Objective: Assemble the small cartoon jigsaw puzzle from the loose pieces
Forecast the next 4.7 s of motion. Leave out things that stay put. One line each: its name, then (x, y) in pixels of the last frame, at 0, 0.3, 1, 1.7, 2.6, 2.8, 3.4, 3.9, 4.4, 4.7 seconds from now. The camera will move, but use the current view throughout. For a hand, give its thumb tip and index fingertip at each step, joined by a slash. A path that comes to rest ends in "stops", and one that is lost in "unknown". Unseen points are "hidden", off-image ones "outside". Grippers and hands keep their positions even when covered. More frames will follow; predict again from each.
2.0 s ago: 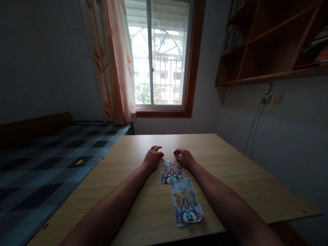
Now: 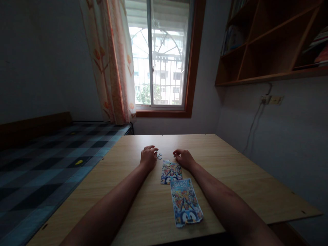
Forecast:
small blue-and-white jigsaw piece: (159, 156) (158, 156) (161, 154) (167, 156) (167, 157) (167, 157) (163, 154) (159, 155) stops
left hand: (156, 152)/(158, 151) (160, 156)/(161, 155) (163, 156)/(164, 151) (168, 158)/(169, 154) (168, 158)/(168, 157) (168, 159)/(168, 157) (162, 155)/(163, 153) (159, 156)/(160, 155) stops
right hand: (175, 155)/(172, 155) (176, 156)/(172, 155) (175, 154)/(172, 150) (170, 155)/(168, 149) (169, 156)/(167, 150) (169, 156)/(167, 150) (173, 155)/(170, 150) (174, 156)/(170, 152) stops

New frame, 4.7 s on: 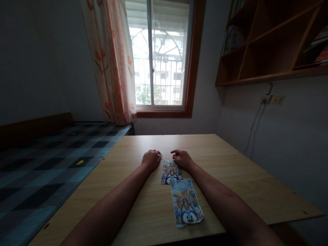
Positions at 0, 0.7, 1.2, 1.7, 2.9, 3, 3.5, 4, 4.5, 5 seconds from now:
small blue-and-white jigsaw piece: (160, 155) (160, 155) (161, 155) (161, 156) (165, 161) (165, 161) (166, 161) (167, 161) (167, 162) (164, 160)
left hand: (160, 156)/(160, 155) (160, 156)/(160, 156) (160, 156)/(160, 156) (159, 156)/(161, 156) (164, 160)/(164, 161) (164, 160)/(164, 161) (164, 161)/(166, 162) (164, 161)/(166, 162) (165, 161)/(165, 162) (162, 158)/(163, 159)
right hand: (175, 156)/(170, 154) (174, 157)/(170, 154) (175, 156)/(170, 154) (175, 157)/(170, 154) (169, 162)/(168, 162) stops

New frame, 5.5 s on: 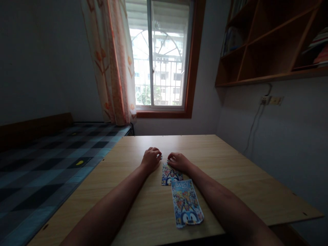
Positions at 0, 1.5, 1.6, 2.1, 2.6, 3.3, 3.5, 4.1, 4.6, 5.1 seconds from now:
small multicolored jigsaw piece: hidden hidden hidden (156, 158) (155, 157) (166, 162) (168, 163) stops
left hand: (160, 155)/(162, 156) (163, 155)/(163, 157) (161, 154)/(161, 156) (154, 152)/(154, 155) (155, 154)/(154, 156) (166, 161)/(165, 163) (168, 164)/(166, 165) stops
right hand: (169, 163)/(168, 160) (169, 164)/(167, 159) (169, 164)/(167, 158) (169, 163)/(167, 159) (169, 163)/(167, 160) (174, 159)/(169, 158) (175, 159)/(169, 159) (174, 161)/(169, 162) stops

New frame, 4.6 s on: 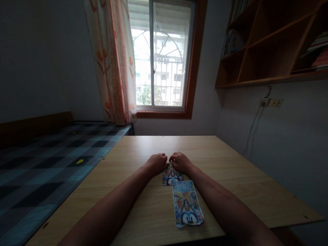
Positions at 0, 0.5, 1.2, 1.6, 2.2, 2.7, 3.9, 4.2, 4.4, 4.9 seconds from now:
right hand: (173, 161)/(169, 162) (173, 161)/(170, 163) (175, 159)/(171, 159) (181, 155)/(175, 153) (180, 154)/(174, 154) stops

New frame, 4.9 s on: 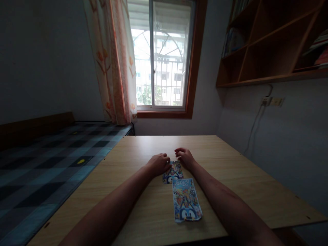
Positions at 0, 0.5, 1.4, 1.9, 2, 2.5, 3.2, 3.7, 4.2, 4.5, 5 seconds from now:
left hand: (171, 165)/(169, 163) (171, 166)/(169, 163) (170, 165)/(169, 163) (170, 166)/(169, 163) (170, 165)/(169, 163) (171, 165)/(168, 164) (167, 161)/(168, 162) (166, 159)/(167, 161) (164, 156)/(166, 158) (159, 152)/(161, 150) (154, 151)/(156, 150)
right hand: (178, 154)/(175, 152) (177, 154)/(175, 152) (177, 155)/(174, 153) (177, 155)/(174, 153) (177, 155)/(174, 153) (177, 155)/(174, 153) (173, 160)/(170, 161) (171, 162)/(169, 161) (173, 160)/(169, 161) stops

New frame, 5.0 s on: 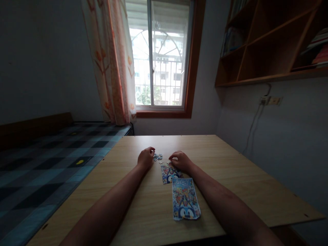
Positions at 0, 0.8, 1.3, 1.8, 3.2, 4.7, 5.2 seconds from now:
small light-blue jigsaw piece: (155, 156) (160, 159) (163, 162) stops
left hand: (154, 151)/(155, 150) (160, 160)/(163, 161) (162, 160)/(162, 163) stops

